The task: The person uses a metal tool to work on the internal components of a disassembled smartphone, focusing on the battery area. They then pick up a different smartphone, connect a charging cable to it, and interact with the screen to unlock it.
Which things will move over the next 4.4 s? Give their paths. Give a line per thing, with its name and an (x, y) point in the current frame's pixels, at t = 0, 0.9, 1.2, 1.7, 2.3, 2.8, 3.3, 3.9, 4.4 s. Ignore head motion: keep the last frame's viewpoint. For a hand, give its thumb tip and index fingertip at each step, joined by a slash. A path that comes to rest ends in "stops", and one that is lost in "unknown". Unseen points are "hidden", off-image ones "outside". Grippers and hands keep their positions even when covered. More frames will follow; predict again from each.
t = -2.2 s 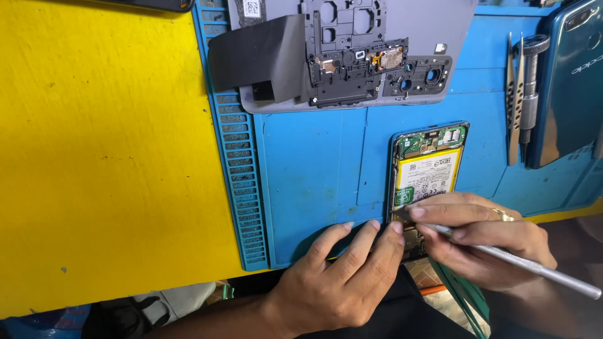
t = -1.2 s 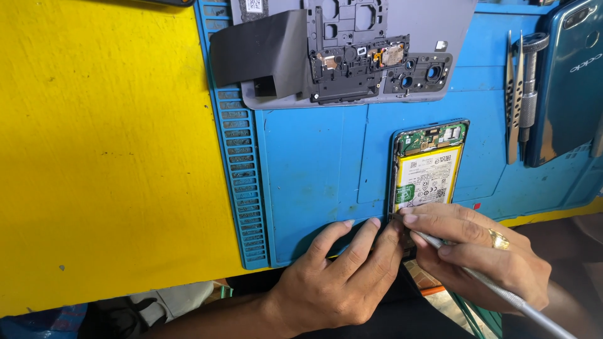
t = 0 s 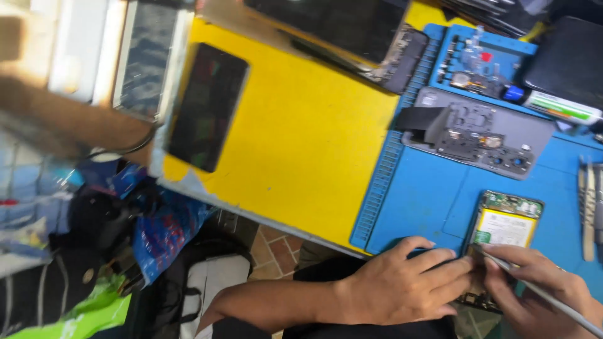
silver metal craft knife: (539, 291) (532, 277) (533, 280) (543, 291) (540, 206) (530, 208) (531, 229) (522, 208) (524, 193)
black Vivo smartphone: (207, 107) (225, 99) (247, 106) (344, 137) (452, 166) (430, 154) (424, 165) (439, 167) (453, 181)
left hand: (458, 306)/(472, 276) (241, 139)/(171, 96) (254, 151)/(200, 94) (363, 170)/(299, 117) (453, 173)/(445, 127) (390, 153)/(388, 136) (382, 166)/(387, 145) (398, 158)/(422, 140) (405, 170)/(415, 151)
right hand: (491, 278)/(505, 265) (490, 257)/(493, 267) (490, 259)/(505, 273) (492, 267)/(512, 267) (514, 214)/(495, 187) (477, 208)/(484, 185) (474, 216)/(493, 191) (472, 217)/(478, 186) (506, 206)/(497, 211)

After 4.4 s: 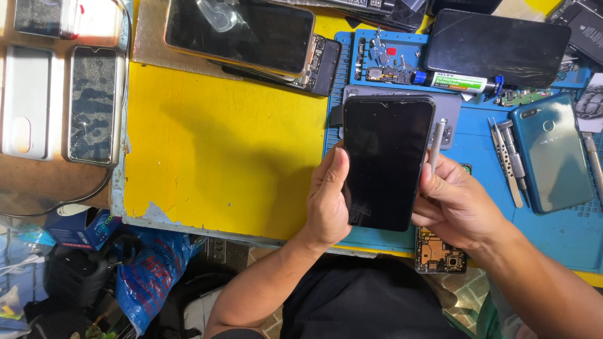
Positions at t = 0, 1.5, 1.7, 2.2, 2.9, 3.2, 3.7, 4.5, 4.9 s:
silver metal craft knife: (433, 158) (439, 163) (439, 164) (422, 170) (418, 170) (428, 174) (513, 153) (483, 178) (483, 178)
black Vivo smartphone: (384, 162) (377, 168) (378, 171) (368, 174) (350, 175) (347, 177) (312, 161) (326, 143) (315, 149)
white charging cable: hidden hidden outside outside outside outside outside outside (518, 40)
left hand: (341, 161)/(346, 143) (333, 159)/(354, 133) (334, 162)/(357, 138) (325, 169)/(346, 190) (312, 170)/(315, 159) (306, 163)/(331, 149) (318, 166)/(305, 138) (327, 151)/(324, 141) (308, 156)/(309, 145)
right hand: (422, 173)/(419, 178) (416, 172)/(408, 189) (416, 175)/(409, 187) (405, 175)/(410, 192) (389, 179)/(396, 186) (393, 187)/(396, 193) (504, 168)/(507, 146) outside (437, 202)/(456, 187)

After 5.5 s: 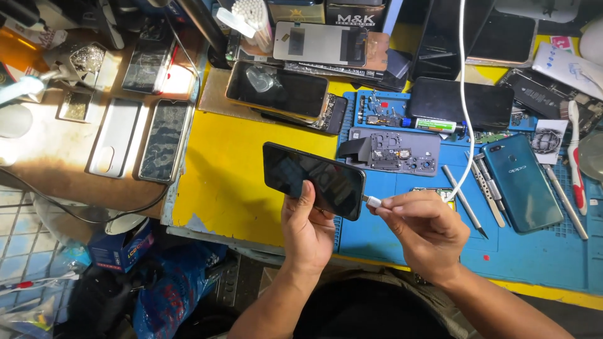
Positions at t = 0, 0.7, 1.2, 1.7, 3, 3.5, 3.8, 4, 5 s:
silver metal craft knife: (464, 200) (464, 200) (464, 200) (464, 200) (460, 187) (509, 236) (478, 248) (468, 246) (461, 242)
black Vivo smartphone: (314, 181) (261, 176) (238, 130) (238, 181) (269, 164) stops
white charging cable: (465, 113) (415, 141) (374, 92) (347, 93) (305, 145) stops
left hand: (307, 186)/(309, 174) (254, 184)/(250, 172) (230, 142)/(239, 133) (239, 192)/(234, 178) (260, 198)/(265, 187) (404, 238)/(400, 221) (414, 212)/(409, 213) (410, 205)/(399, 221) (416, 248)/(417, 236)
right hand: (382, 216)/(395, 212) (367, 221)/(365, 204) (384, 193)/(378, 190) (463, 197)/(454, 190) (468, 211)/(471, 192) (472, 238)/(476, 230) (444, 236)/(444, 230) (432, 240)/(439, 228) (419, 233)/(423, 223)

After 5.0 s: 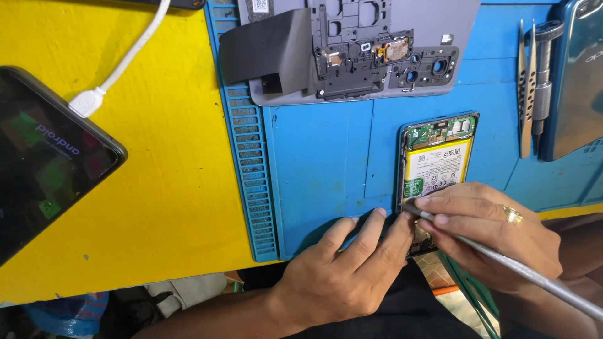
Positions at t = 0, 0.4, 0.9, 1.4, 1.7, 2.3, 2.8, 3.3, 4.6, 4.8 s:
silver metal craft knife: (504, 261) (494, 255) (493, 262) (492, 273) (490, 277) (493, 270) (499, 262) (504, 249) (532, 254) (542, 256)
left hand: (412, 256)/(412, 230) (404, 256)/(411, 229) (403, 253)/(409, 229) (403, 254)/(408, 231) (404, 253)/(409, 232) (403, 254)/(407, 232) (400, 251)/(406, 230) (403, 252)/(408, 229) (415, 261)/(412, 231) (417, 262)/(412, 232)
right hand: (418, 229)/(430, 219) (419, 221)/(434, 215) (415, 222)/(428, 216) (414, 231)/(421, 223) (413, 233)/(421, 223) (412, 228)/(428, 219) (417, 225)/(432, 218) (421, 210)/(447, 209) (421, 210)/(458, 219) (422, 209)/(459, 221)

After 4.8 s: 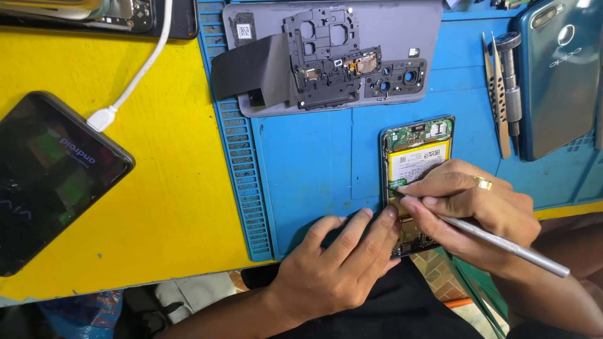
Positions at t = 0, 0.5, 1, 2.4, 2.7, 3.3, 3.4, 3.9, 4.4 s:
silver metal craft knife: (481, 233) (485, 236) (522, 232) outside (490, 240) (481, 234) (479, 236) (480, 239) (477, 241)
left hand: (403, 257)/(397, 227) (405, 256)/(397, 228) (412, 262)/(404, 229) (406, 270)/(401, 240) (405, 261)/(399, 228) (403, 257)/(397, 226) stops
right hand: (402, 204)/(435, 215) (403, 208)/(443, 222) (428, 206)/(460, 214) (500, 197)/(526, 204) (409, 213)/(436, 218) (403, 207)/(436, 217) (403, 207)/(433, 219) (398, 206)/(434, 220) (398, 209)/(429, 222)

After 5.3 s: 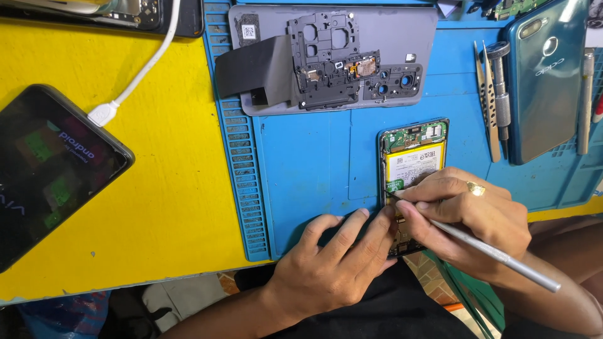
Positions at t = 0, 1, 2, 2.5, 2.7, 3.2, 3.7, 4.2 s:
silver metal craft knife: (473, 242) (463, 250) (470, 249) (468, 247) (470, 248) (475, 239) (476, 238) (483, 207)
right hand: (398, 210)/(426, 218) (392, 204)/(420, 224) (393, 218)/(418, 227) (393, 215)/(420, 228) (393, 216)/(423, 232) (397, 212)/(431, 228) (397, 209)/(432, 228) (401, 178)/(437, 194)

